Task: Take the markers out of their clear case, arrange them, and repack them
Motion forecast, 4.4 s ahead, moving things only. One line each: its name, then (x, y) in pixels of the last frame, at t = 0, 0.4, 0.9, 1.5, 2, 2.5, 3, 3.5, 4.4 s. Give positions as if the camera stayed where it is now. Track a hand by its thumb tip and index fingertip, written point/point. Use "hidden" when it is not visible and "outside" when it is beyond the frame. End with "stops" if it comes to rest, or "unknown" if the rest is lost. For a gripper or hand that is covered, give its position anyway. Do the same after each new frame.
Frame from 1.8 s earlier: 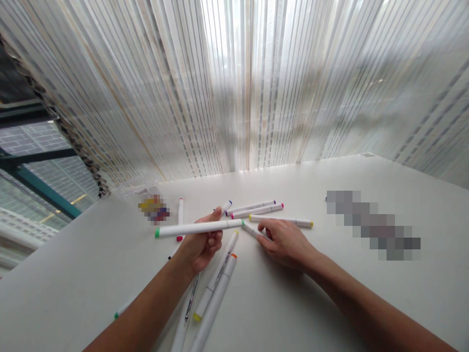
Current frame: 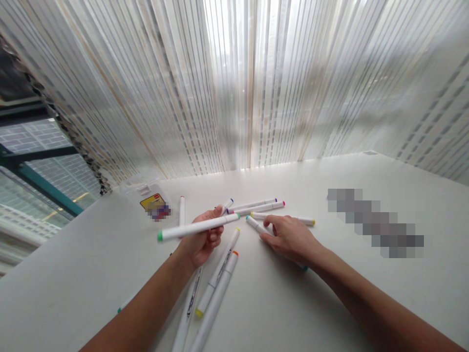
green-capped marker: (199, 227) (239, 225) (199, 246) (263, 274) stops
lemon-yellow-capped marker: (218, 272) (218, 272) (218, 272) (217, 255) (228, 259) (228, 259) (228, 259) (234, 263) (242, 243)
mint-green-capped marker: (123, 307) (123, 307) (123, 307) (123, 307) (209, 259) (211, 256) (211, 256) (211, 274) (228, 250)
teal-blue-capped marker: (273, 241) (273, 241) (273, 241) (273, 241) (273, 241) (273, 241) (273, 241) (265, 246) outside
golden-yellow-capped marker: (284, 218) (284, 218) (284, 218) (284, 218) (284, 218) (280, 219) (294, 256) (293, 262) (278, 244)
pink-capped marker: (259, 209) (259, 209) (259, 209) (259, 209) (259, 209) (256, 210) (260, 222) stops
purple-capped marker: (253, 205) (253, 205) (253, 205) (253, 205) (253, 205) (252, 205) (264, 207) stops
dark-blue-capped marker: (226, 206) (226, 206) (226, 206) (226, 206) (212, 221) (214, 219) (221, 225) (226, 224) (231, 220)
black-capped marker: (214, 211) (214, 211) (214, 211) (214, 211) (205, 216) (210, 216) (206, 242) (207, 248) (209, 259)
red-capped marker: (182, 214) (182, 214) (182, 214) (182, 214) (179, 214) (189, 227) stops
left hand: (226, 207)/(222, 215) (235, 224)/(233, 217) (219, 203)/(221, 213) (224, 228)/(223, 221) (207, 227)/(206, 217) (215, 222)/(215, 213) (218, 228)/(220, 226) (237, 253)/(237, 227) (235, 216)/(234, 205)
right hand: (265, 232)/(266, 229) (265, 231)/(266, 231) (264, 231)/(265, 229) (261, 231)/(261, 224) (241, 230)/(245, 222) (270, 220)/(266, 210) (264, 230)/(265, 228) (262, 233)/(264, 229) (254, 212)/(259, 209)

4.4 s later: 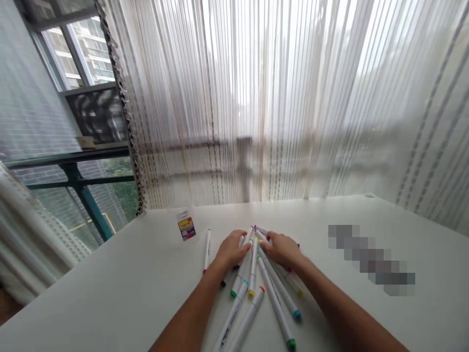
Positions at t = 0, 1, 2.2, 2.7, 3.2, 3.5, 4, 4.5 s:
clear plastic marker case: (185, 225) (185, 225) hidden (192, 229) (222, 230) stops
orange-capped marker: (247, 321) (247, 321) (247, 321) (247, 321) (247, 321) (247, 321) (259, 282) (254, 285)
turquoise-capped marker: (232, 316) (232, 316) (232, 316) (232, 316) (232, 316) (232, 316) (232, 316) (251, 271)
black-capped marker: (226, 278) (228, 280) (231, 265) stops
red-capped marker: (207, 250) (207, 250) (207, 250) (207, 250) (216, 269) (206, 277) stops
left hand: (247, 243)/(246, 234) (249, 256)/(249, 243) (201, 215)/(192, 200) (198, 231)/(190, 222) (228, 233)/(219, 223) (227, 236)/(219, 228) stops
right hand: (263, 241)/(267, 240) (268, 244)/(268, 246) (273, 248)/(273, 247) (275, 249)/(275, 245) (274, 245)/(274, 242) (263, 285)/(251, 279) (267, 279)/(258, 278) (255, 279)/(246, 280)

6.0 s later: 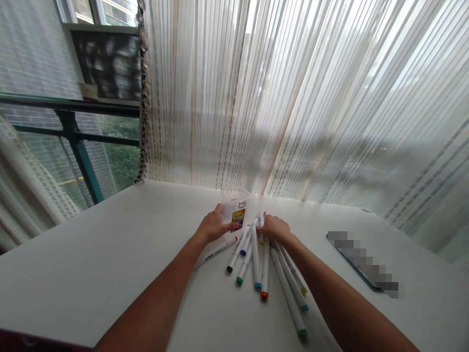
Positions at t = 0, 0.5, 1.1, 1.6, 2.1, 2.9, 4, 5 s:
lemon-yellow-capped marker: (262, 225) (269, 200) (241, 191) (228, 205) stops
mint-green-capped marker: (246, 259) (246, 259) (246, 259) (246, 259) (246, 259) (246, 259) (246, 259) (253, 277)
right hand: (259, 227)/(264, 224) (269, 208)/(272, 214) (243, 185)/(243, 186) (232, 195)/(229, 194) (231, 193)/(227, 191) (232, 192)/(225, 192) (260, 196)/(257, 200) (257, 254)/(247, 255)

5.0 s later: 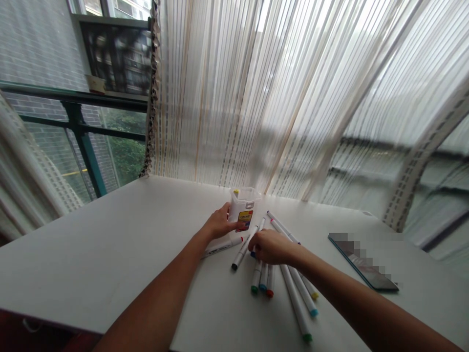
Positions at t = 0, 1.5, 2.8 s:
orange-capped marker: (270, 277) (287, 287) (282, 270)
turquoise-capped marker: (264, 274) (280, 284) (275, 267)
mint-green-capped marker: (257, 274) (271, 283) (268, 269)
dark-blue-capped marker: (258, 240) (260, 233) (240, 201)
right hand: (260, 252)/(250, 252) (260, 253)/(255, 253) (241, 192)/(239, 192)

